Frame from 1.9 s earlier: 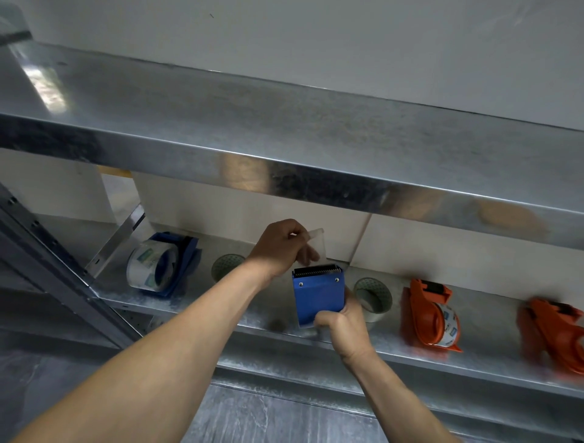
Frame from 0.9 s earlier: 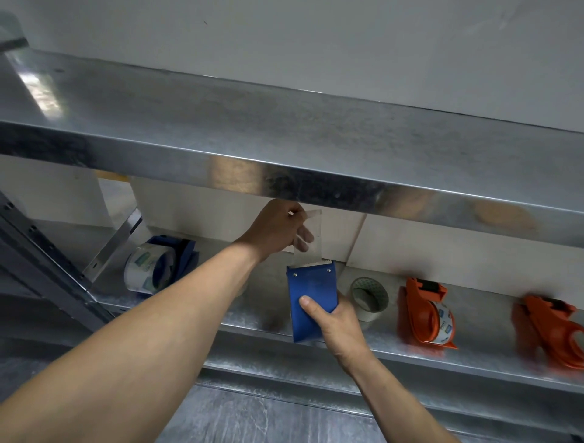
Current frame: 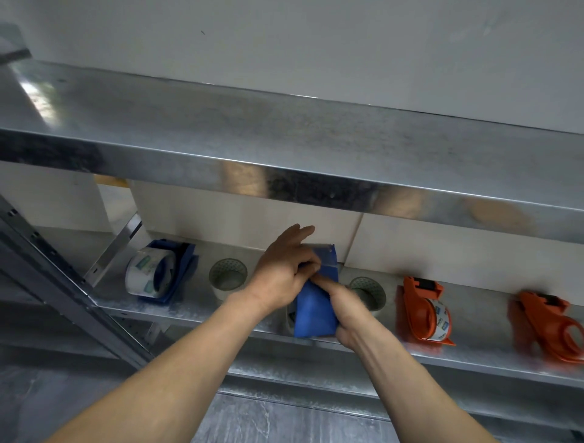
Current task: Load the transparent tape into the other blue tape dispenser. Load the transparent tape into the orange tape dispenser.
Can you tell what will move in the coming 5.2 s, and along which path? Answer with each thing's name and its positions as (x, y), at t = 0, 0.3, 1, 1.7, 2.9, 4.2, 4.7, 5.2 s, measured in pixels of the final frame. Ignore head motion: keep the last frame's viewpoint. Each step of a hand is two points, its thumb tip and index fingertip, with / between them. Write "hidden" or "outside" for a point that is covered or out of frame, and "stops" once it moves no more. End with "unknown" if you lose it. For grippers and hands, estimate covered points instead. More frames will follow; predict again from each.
blue tape dispenser with clear tape: (316, 294) (317, 291) (304, 284) (296, 293) stops
left hand: (314, 264)/(315, 268) (316, 272)/(321, 271) (287, 288)/(291, 282) (280, 304)/(293, 287) (296, 264)/(281, 248) outside outside outside
right hand: (303, 277)/(304, 285) (324, 260)/(310, 271) (330, 253)/(309, 257) (306, 296)/(300, 280) (320, 260)/(341, 251) outside outside outside

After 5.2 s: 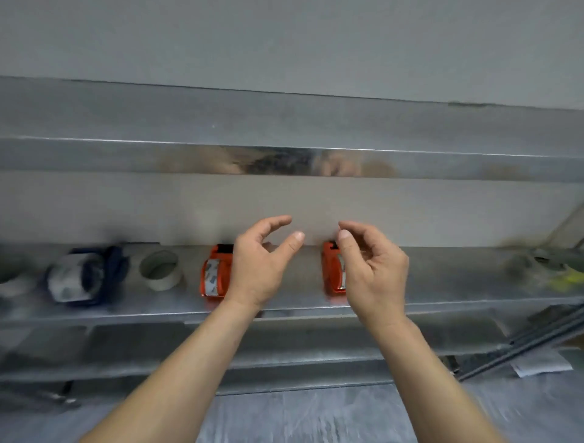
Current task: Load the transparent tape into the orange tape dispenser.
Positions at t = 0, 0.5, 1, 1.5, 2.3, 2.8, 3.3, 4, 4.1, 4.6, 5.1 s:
thin, nearly empty tape roll: (212, 277) (212, 277) (212, 276) (215, 257) (271, 255) hidden hidden (281, 276) stops
left hand: (301, 234)/(294, 219) (190, 263)/(187, 252) (205, 279)/(204, 263) (207, 244)/(207, 235) (202, 242)/(210, 233) (202, 239)/(208, 234) (183, 211)/(183, 222) (210, 244)/(220, 242) (252, 263)/(247, 242) outside outside
right hand: (344, 231)/(338, 223) (236, 272)/(243, 257) (222, 290)/(216, 271) (221, 290)/(218, 273) (265, 264)/(263, 273) (248, 248)/(247, 246) (231, 203)/(226, 202) (275, 262)/(294, 235) (319, 295)/(345, 262) outside outside

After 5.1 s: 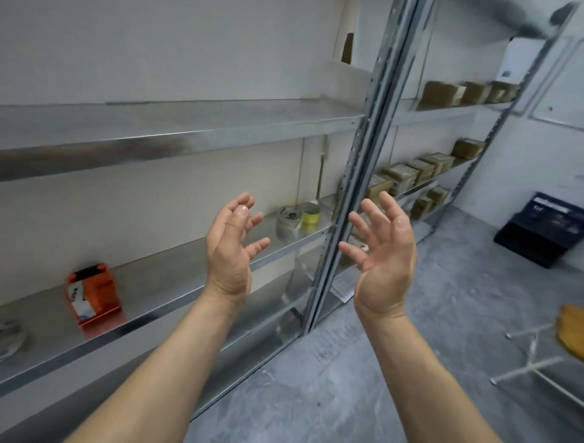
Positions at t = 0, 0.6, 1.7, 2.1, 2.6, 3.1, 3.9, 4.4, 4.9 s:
full roll of transparent tape: (289, 222) (289, 222) (286, 218) (271, 197) (258, 198) (214, 223) (113, 291) (52, 352) outside
left hand: (247, 206)/(254, 195) (282, 171)/(286, 170) (283, 181)/(280, 187) (280, 195)/(282, 186) (266, 203)/(265, 189) (205, 214)/(217, 215) (100, 290)/(114, 290) (14, 366)/(47, 344) outside
right hand: (397, 217)/(381, 196) (331, 186)/(337, 171) (296, 219)/(289, 219) (281, 190)/(278, 196) (264, 177)/(260, 187) (225, 220)/(225, 218) (117, 265)/(118, 273) (69, 330)/(51, 339) outside

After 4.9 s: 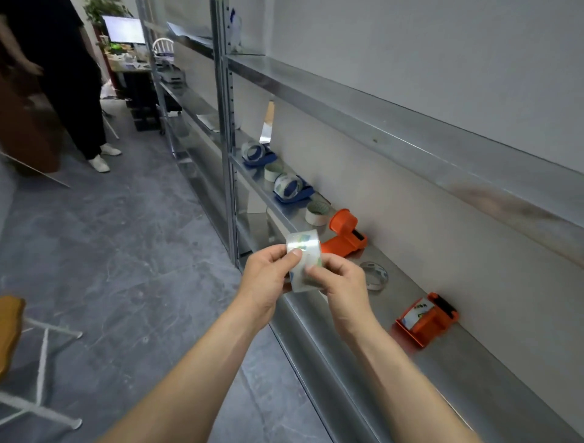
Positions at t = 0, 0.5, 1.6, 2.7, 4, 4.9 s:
orange tape dispenser: (344, 236) (344, 236) (344, 247) (343, 252) (348, 258) (345, 251)
full roll of transparent tape: (304, 260) (337, 220) (352, 227) (350, 220) (337, 237) (332, 229)
left hand: (299, 253)/(309, 253) (284, 183)/(291, 188) (337, 216)/(344, 215) (346, 212)/(346, 220) (344, 221)/(335, 237) (341, 220)/(341, 226)
right hand: (304, 268)/(299, 266) (340, 215)/(338, 211) (358, 226)/(361, 221) (358, 222)/(351, 217) (360, 241)/(347, 243) (366, 231)/(346, 232)

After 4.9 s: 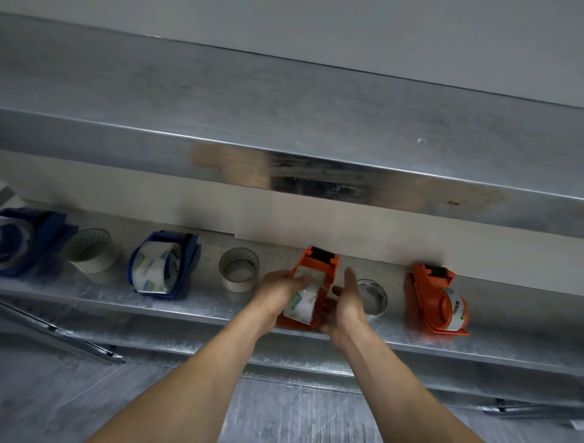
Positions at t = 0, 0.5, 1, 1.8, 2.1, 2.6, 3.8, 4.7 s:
orange tape dispenser: (309, 289) (317, 281) (312, 291) (314, 293) (316, 292) (317, 293) (315, 300) (314, 297)
full roll of transparent tape: (303, 295) (283, 282) (292, 276) (306, 268) (309, 267) (314, 268) hidden hidden
left hand: (315, 279)/(313, 282) (280, 258)/(292, 255) (289, 240)/(272, 252) (296, 254)/(295, 255) (302, 255)/(296, 256) (308, 252)/(301, 257) (307, 242)/(305, 249) (321, 234)/(320, 240)
right hand: (347, 266)/(315, 280) (326, 313)/(301, 267) (296, 326)/(296, 288) (300, 322)/(310, 288) (299, 321)/(311, 287) (309, 322)/(320, 289) (293, 333)/(306, 298) (293, 328)/(310, 292)

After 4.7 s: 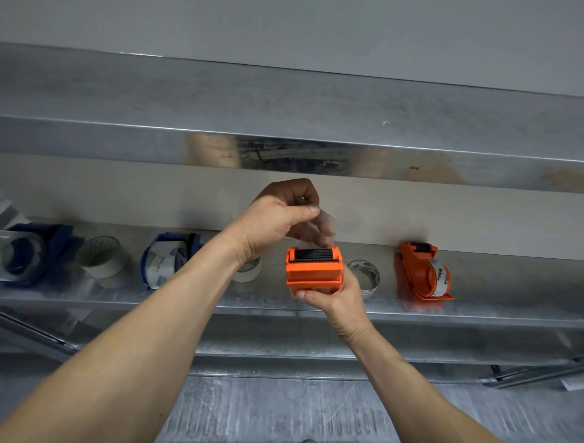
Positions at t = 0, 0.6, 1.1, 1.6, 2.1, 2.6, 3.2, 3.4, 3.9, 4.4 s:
orange tape dispenser: (314, 270) (321, 265) (311, 264) (313, 265) (317, 250) (322, 251) (328, 251) (326, 248) (325, 248) (313, 247)
full roll of transparent tape: hidden hidden hidden hidden hidden hidden (302, 268) (298, 263) (294, 264) (286, 264)
left hand: (314, 211)/(314, 214) (318, 198)/(315, 207) (322, 194)/(319, 204) (320, 188)/(315, 203) (311, 248)/(314, 248) (318, 249)/(322, 246) (312, 232)/(309, 205) (298, 243)/(296, 222) (300, 264)/(300, 248) (308, 254)/(302, 243)
right hand: (298, 297)/(310, 267) (302, 292)/(310, 266) (293, 289)/(302, 262) (295, 288)/(300, 267) (300, 257)/(304, 252) (323, 231)/(311, 246) (333, 233)/(321, 251) (334, 231)/(316, 250) (337, 224)/(304, 245) (331, 222)/(293, 239)

